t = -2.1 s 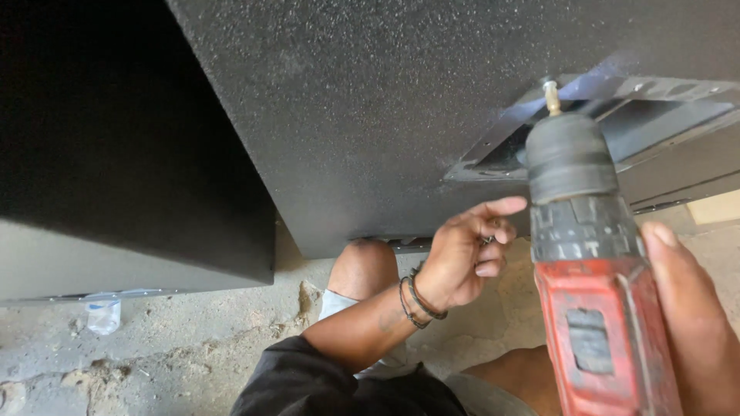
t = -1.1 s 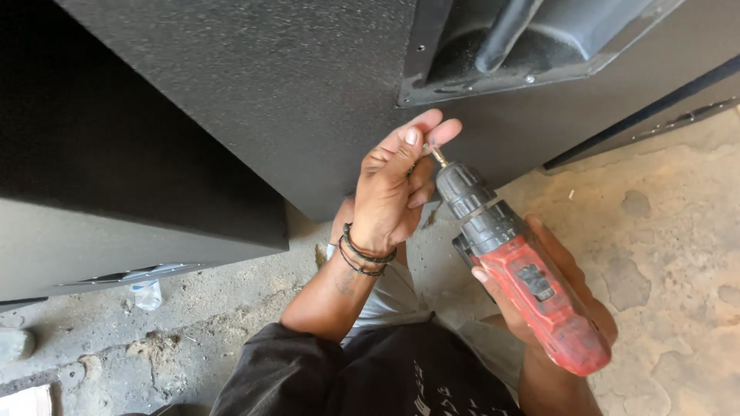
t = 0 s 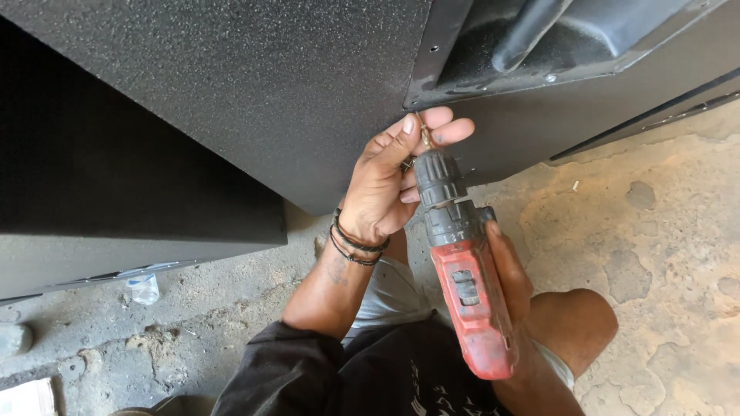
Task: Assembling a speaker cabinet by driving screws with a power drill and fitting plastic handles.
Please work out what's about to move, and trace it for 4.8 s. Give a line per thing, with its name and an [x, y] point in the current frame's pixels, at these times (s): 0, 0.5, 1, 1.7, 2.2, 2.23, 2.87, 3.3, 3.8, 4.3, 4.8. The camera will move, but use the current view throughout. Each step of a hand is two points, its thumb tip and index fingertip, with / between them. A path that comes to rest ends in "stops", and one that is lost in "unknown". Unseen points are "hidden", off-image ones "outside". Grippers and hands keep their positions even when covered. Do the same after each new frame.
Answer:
red cordless power drill: [462, 263] [459, 279] [452, 301] [398, 239] [491, 255] [500, 261] [570, 290] [571, 288] [577, 247] [595, 224] [631, 286]
small silver screw: [419, 119] [422, 119] [420, 154] [384, 94] [370, 89] stops
small silver screw: hidden hidden hidden hidden hidden hidden hidden [530, 168] [569, 105] [577, 72] [642, 109]
left hand: [408, 124]/[444, 118] [398, 135]/[447, 139] [418, 213]/[421, 221] [427, 229]/[433, 226] [428, 226]/[433, 222] [430, 224]/[434, 223] [499, 162]/[513, 147] [511, 156]/[517, 159] [542, 111]/[564, 113] [550, 95]/[572, 83] [462, 233]/[483, 220]
right hand: [457, 268]/[491, 235] [491, 244]/[467, 251] [491, 273]/[461, 269] [386, 244]/[426, 193] [476, 274]/[504, 228] [476, 282]/[516, 234] [514, 290]/[569, 257] [520, 290]/[566, 268] [530, 241]/[603, 217] [539, 221]/[620, 189] [561, 263]/[597, 243]

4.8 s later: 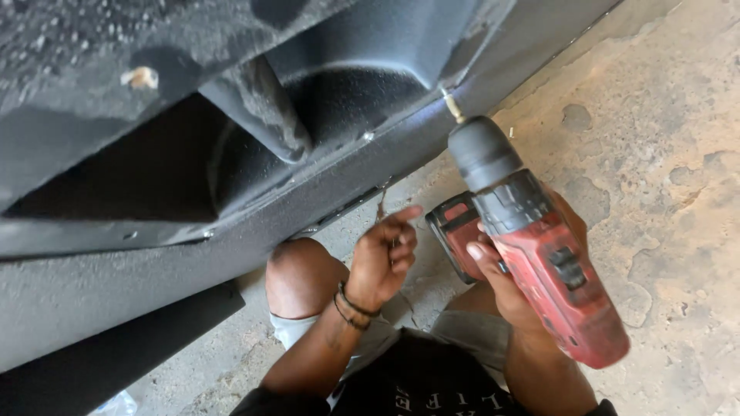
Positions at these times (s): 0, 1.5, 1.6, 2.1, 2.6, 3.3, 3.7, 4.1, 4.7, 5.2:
red cordless power drill: [538, 243] [468, 248] [467, 250] [466, 254] [451, 274] [418, 282] [389, 292] [336, 244] [480, 210] [548, 247]
small silver screw: [445, 92] [382, 40] stops
small silver screw: hidden hidden hidden [319, 199] [281, 169] [243, 137] [208, 148] [113, 127] [127, 109] [127, 109]
left hand: [399, 229]/[414, 209] [322, 184]/[324, 167] [315, 184]/[321, 162] [321, 188]/[327, 179] [303, 164]/[327, 158] [288, 151]/[320, 131] [365, 173]/[382, 155] [376, 179]/[378, 168] [372, 169]/[371, 184] [377, 119]/[395, 113]
right hand: [471, 242]/[496, 211] [422, 277]/[454, 212] [426, 280]/[456, 213] [423, 285]/[456, 217] [502, 303]/[467, 303] [423, 261]/[433, 227] [400, 282]/[406, 232] [333, 264]/[331, 182] [440, 250]/[471, 169] [488, 265]/[523, 217]

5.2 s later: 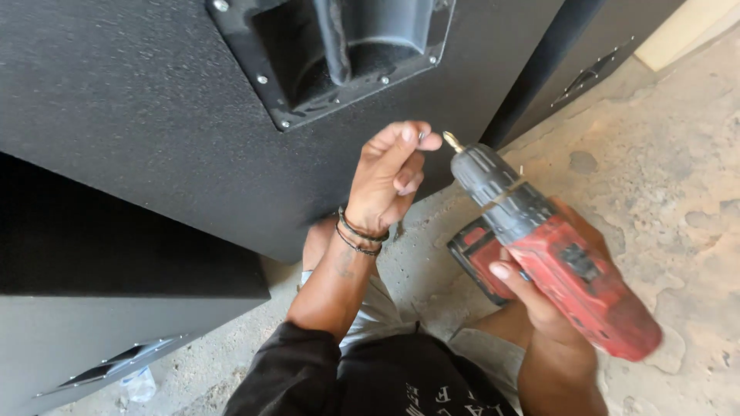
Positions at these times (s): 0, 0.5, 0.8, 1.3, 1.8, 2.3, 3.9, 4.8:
red cordless power drill: [550, 248] [530, 242] [431, 244] [415, 240] [430, 267] [399, 211] outside outside
small silver screw: [421, 136] [429, 145] [359, 133] [344, 125] [364, 139] [336, 105] hidden hidden
left hand: [406, 136]/[421, 131] [411, 135]/[426, 141] [351, 141]/[373, 136] [336, 140]/[359, 133] [379, 219]/[383, 202] [390, 234]/[396, 227] outside outside
right hand: [496, 265]/[528, 221] [484, 264]/[525, 205] [450, 236]/[446, 217] [430, 223]/[423, 218] [439, 252]/[439, 225] [400, 210]/[406, 176] outside outside

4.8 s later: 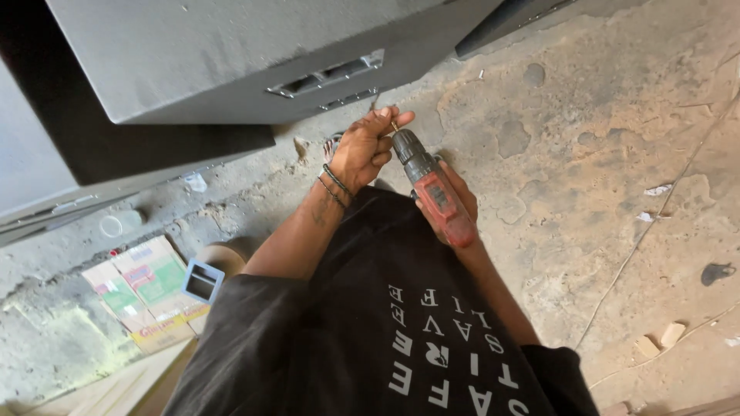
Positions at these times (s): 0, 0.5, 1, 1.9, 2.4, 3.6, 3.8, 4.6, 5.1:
red cordless power drill: [434, 191] [439, 180] [410, 173] [405, 164] [406, 164] [401, 161] [406, 156] [414, 196] [415, 181]
left hand: [385, 111]/[392, 113] [380, 106]/[386, 108] [378, 94]/[385, 99] [373, 94]/[382, 98] [337, 140]/[347, 145] [343, 158]/[350, 144] [346, 156]/[348, 145] [337, 179]/[341, 165] [332, 150]/[339, 142]
right hand: [411, 202]/[441, 160] [426, 195]/[444, 148] [415, 172]/[417, 145] [411, 159]/[411, 133] [408, 161]/[410, 134] [413, 147]/[403, 129] [411, 158]/[410, 131] [413, 198]/[417, 167] [413, 184]/[414, 162]

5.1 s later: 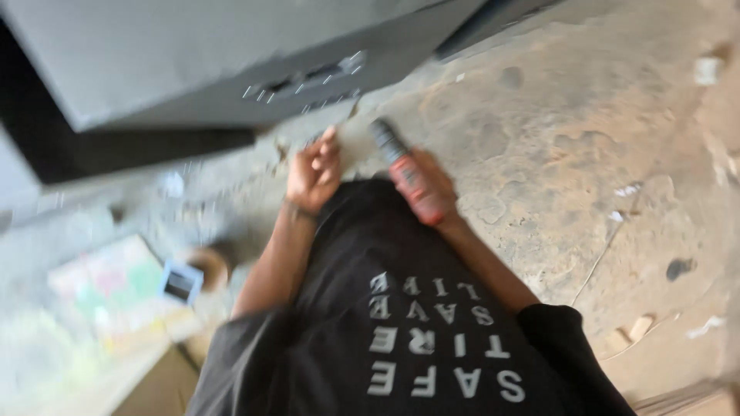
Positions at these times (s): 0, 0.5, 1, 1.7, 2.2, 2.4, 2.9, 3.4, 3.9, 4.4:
red cordless power drill: [407, 173] [413, 185] [411, 185] [403, 188] [408, 190] [407, 184] [354, 174] stops
left hand: [324, 140]/[331, 133] [298, 131]/[319, 130] [326, 141]/[330, 138] [325, 138]/[330, 125] [332, 141]/[332, 135] [327, 142]/[329, 136] [317, 108]/[326, 111] [318, 107]/[323, 109] [322, 106]/[329, 107] [318, 114]/[325, 111]
right hand: [406, 177]/[406, 155] [401, 200]/[417, 162] [398, 200]/[412, 163] [388, 203]/[403, 161] [391, 206]/[404, 163] [390, 203]/[397, 159] [363, 167]/[348, 149] stops

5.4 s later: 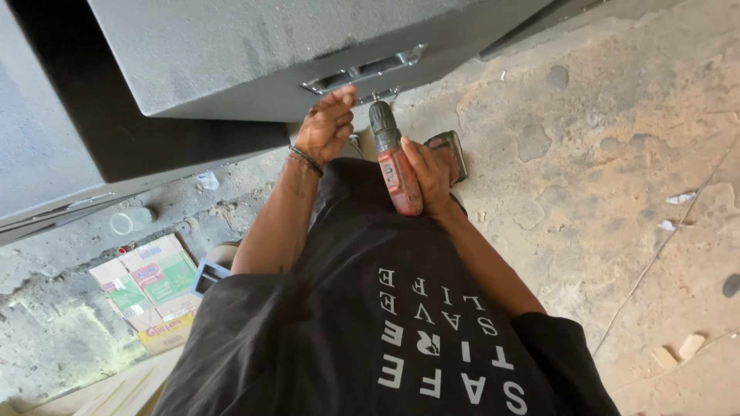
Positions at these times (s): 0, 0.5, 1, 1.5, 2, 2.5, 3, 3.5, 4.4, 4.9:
red cordless power drill: [397, 164] [396, 169] [395, 167] [390, 159] [392, 161] [390, 160] [385, 171] [379, 233] [376, 235] [376, 240]
left hand: [348, 99]/[352, 91] [361, 93]/[364, 86] [364, 93]/[368, 84] [360, 84]/[366, 84] [360, 86]/[362, 87] [344, 115]/[349, 120] [343, 144]/[347, 149] [309, 180]/[319, 168] [331, 149]/[334, 153] [313, 145]/[319, 151]
right hand: [400, 165]/[401, 137] [401, 168]/[403, 141] [399, 167]/[404, 142] [397, 155]/[395, 134] [402, 152]/[391, 133] [400, 151]/[388, 135] [396, 167]/[393, 145] [379, 237]/[394, 214] [371, 254]/[388, 217] [370, 260]/[386, 220]

